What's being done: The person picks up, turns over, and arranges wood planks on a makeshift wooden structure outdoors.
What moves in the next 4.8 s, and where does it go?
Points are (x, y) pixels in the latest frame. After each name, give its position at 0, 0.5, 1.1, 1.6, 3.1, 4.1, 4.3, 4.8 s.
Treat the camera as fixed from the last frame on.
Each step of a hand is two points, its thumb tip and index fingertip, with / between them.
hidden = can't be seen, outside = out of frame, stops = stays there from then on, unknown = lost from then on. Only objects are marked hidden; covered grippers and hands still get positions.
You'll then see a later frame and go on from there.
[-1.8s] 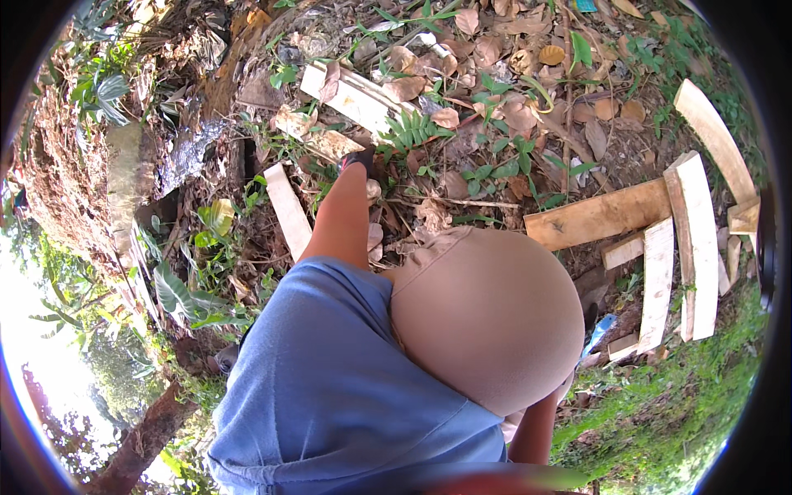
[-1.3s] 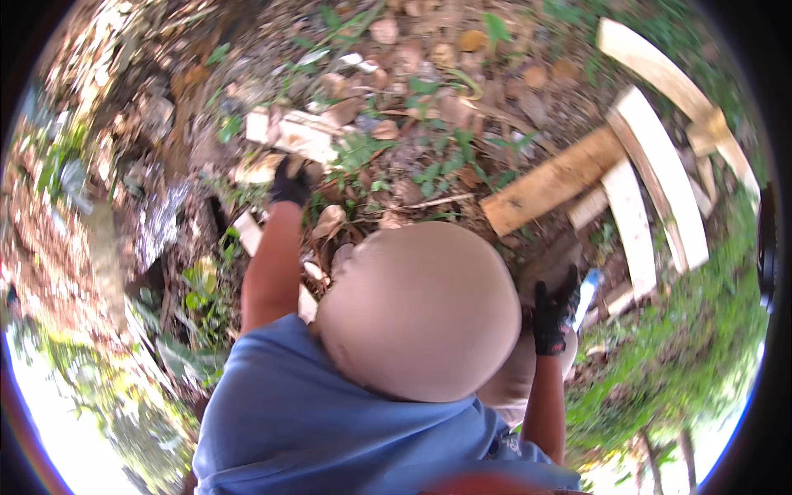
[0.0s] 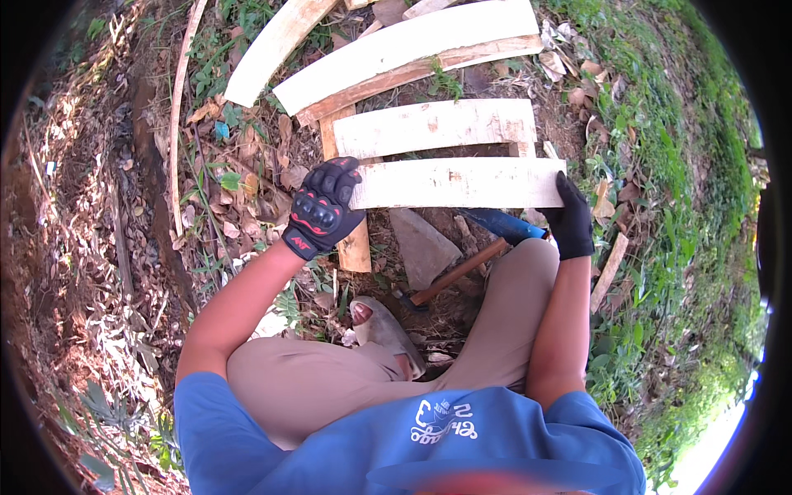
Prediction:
wide pale plank with a brown knot: (436, 125) (436, 125) (436, 125) (436, 125) (388, 111) (408, 144) (452, 154) (602, 203)
narrower pale plank: (455, 182) (453, 180) (455, 172) stops
left hand: (358, 201)/(356, 175) (368, 205)/(357, 190) (366, 187)/(357, 180) (335, 162)/(326, 158) (265, 89)/(267, 77) (386, 163)/(410, 167) (398, 179)/(415, 167) (429, 189)/(441, 145)
right hand: (557, 177)/(549, 169) (545, 162)/(548, 157) (529, 168)/(557, 149) (541, 165)/(556, 155) (495, 153)/(533, 91) (392, 153)/(417, 148) (470, 118)/(460, 118) (612, 164)/(593, 160)

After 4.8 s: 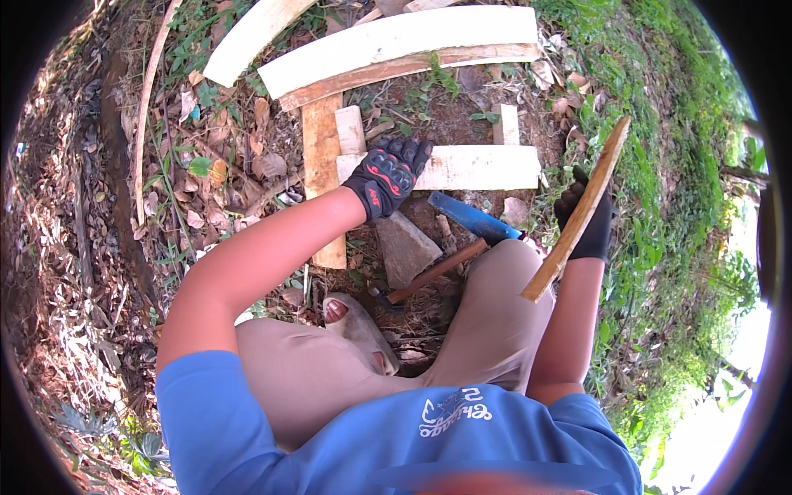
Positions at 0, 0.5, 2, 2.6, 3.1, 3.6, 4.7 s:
wide pale plank with a brown knot: (582, 210) (566, 207) (425, 119) (424, 120) (434, 121) stops
narrower pale plank: (441, 167) (458, 146) (417, 166) (431, 166) (433, 166) (434, 166) (440, 168)
left hand: (412, 186)/(429, 143) (401, 161)/(422, 136) (361, 191)/(326, 147) (354, 174)/(314, 113) (373, 178)/(358, 110) (358, 187)/(350, 144) (358, 190)/(354, 150)
right hand: (595, 175)/(576, 169) (590, 175)/(559, 174) (397, 117)/(410, 96) (378, 114)/(403, 81) (493, 148)/(506, 111) (486, 169)/(522, 145) (452, 193)/(473, 157)

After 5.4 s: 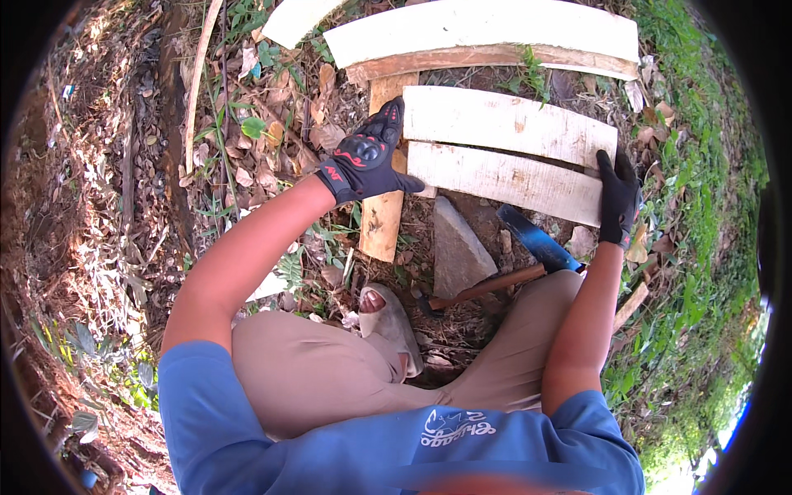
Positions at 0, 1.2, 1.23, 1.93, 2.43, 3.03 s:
narrower pale plank: (507, 179) (521, 187) (522, 187) (539, 183) (508, 184) (512, 185)
left hand: (418, 186)/(394, 102) (465, 192)/(478, 127) (470, 200)/(491, 144) (467, 195)/(506, 167) (405, 124)/(404, 77) (416, 132)/(403, 84)
right hand: (602, 151)/(618, 148) (619, 165)/(618, 151) (619, 164)/(618, 151) (611, 159)/(613, 150) (616, 162)/(617, 153) (621, 162)/(622, 153)

